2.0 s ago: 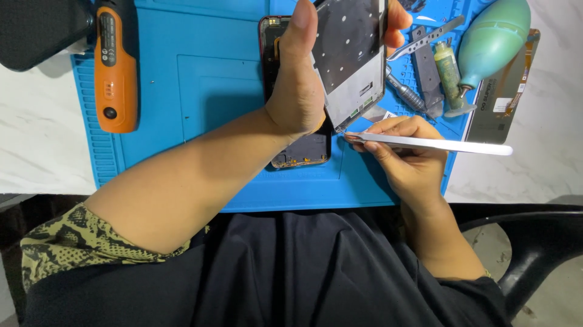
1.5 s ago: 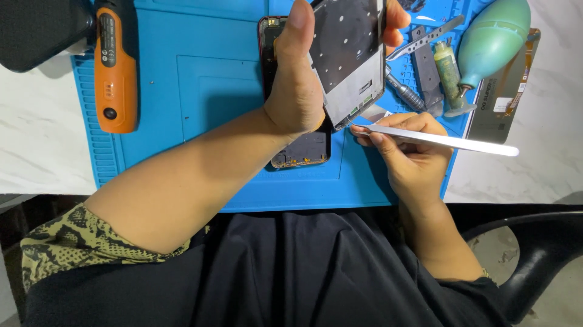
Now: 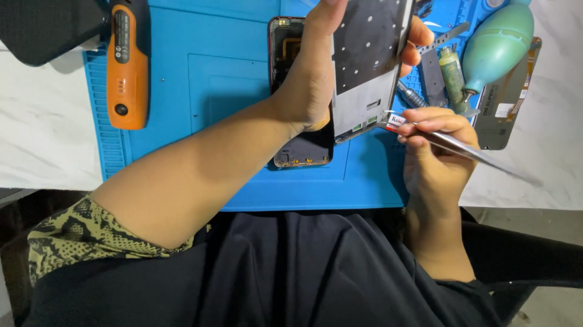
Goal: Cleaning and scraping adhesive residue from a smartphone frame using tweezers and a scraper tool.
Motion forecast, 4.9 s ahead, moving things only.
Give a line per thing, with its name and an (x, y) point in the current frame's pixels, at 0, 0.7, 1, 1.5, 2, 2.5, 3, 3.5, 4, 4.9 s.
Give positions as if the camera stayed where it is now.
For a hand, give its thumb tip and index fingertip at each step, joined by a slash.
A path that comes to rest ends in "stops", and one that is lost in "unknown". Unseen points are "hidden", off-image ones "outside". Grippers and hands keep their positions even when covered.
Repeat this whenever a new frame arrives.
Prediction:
black and silver smartphone frame: (368, 65) (385, 90) (390, 108) (385, 113) (381, 115) (378, 78) (376, 74) (380, 74) stops
curved metal tweezers: (460, 150) (510, 157) (515, 150) (518, 171) (507, 180) (511, 184) (439, 152) (438, 143) stops
left hand: outside/(419, 41) (376, 6)/(450, 48) (398, 24)/(457, 78) (403, 29)/(449, 83) (403, 23)/(447, 93) (361, 2)/(441, 32) (357, 5)/(436, 45) (362, 11)/(436, 44) (367, 26)/(441, 43) (369, 44)/(437, 40)
right hand: (416, 138)/(423, 128) (494, 145)/(497, 131) (503, 146)/(496, 125) (475, 145)/(489, 130) (468, 136)/(472, 136) (444, 152)/(475, 155) (386, 147)/(393, 149) (383, 143)/(392, 144) (381, 138)/(389, 141) (386, 139)/(393, 144)

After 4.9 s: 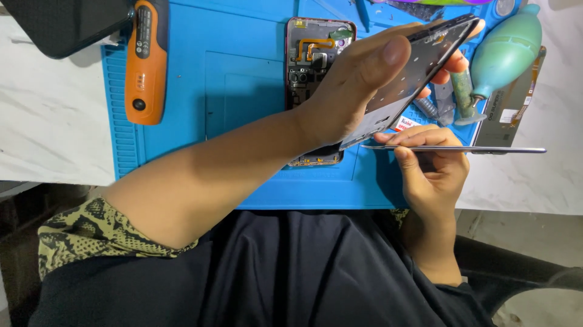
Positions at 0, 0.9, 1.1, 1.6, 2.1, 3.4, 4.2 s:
curved metal tweezers: (453, 149) (450, 148) (452, 144) (459, 146) (449, 154) (435, 181) (436, 179)
left hand: (401, 48)/(460, 47) (403, 55)/(461, 39) (400, 52)/(458, 48) (397, 48)/(453, 53) (400, 53)/(456, 35) (393, 67)/(451, 38) (396, 75)/(454, 31)
right hand: (399, 142)/(406, 147) (388, 137)/(392, 143) (388, 138)/(397, 143) (398, 143)/(407, 144) (390, 141)/(393, 146) (376, 150)/(379, 152) (374, 156)/(381, 155)

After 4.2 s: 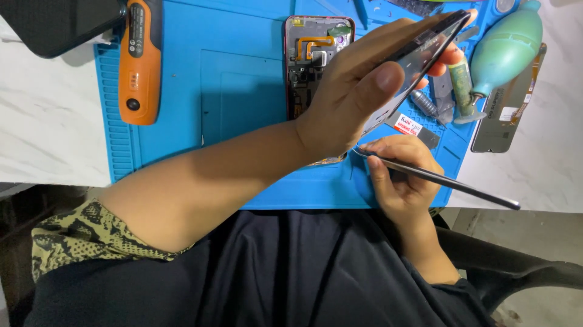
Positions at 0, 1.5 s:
curved metal tweezers: (435, 178) (423, 193)
left hand: (394, 74)/(454, 29) (400, 85)/(457, 23)

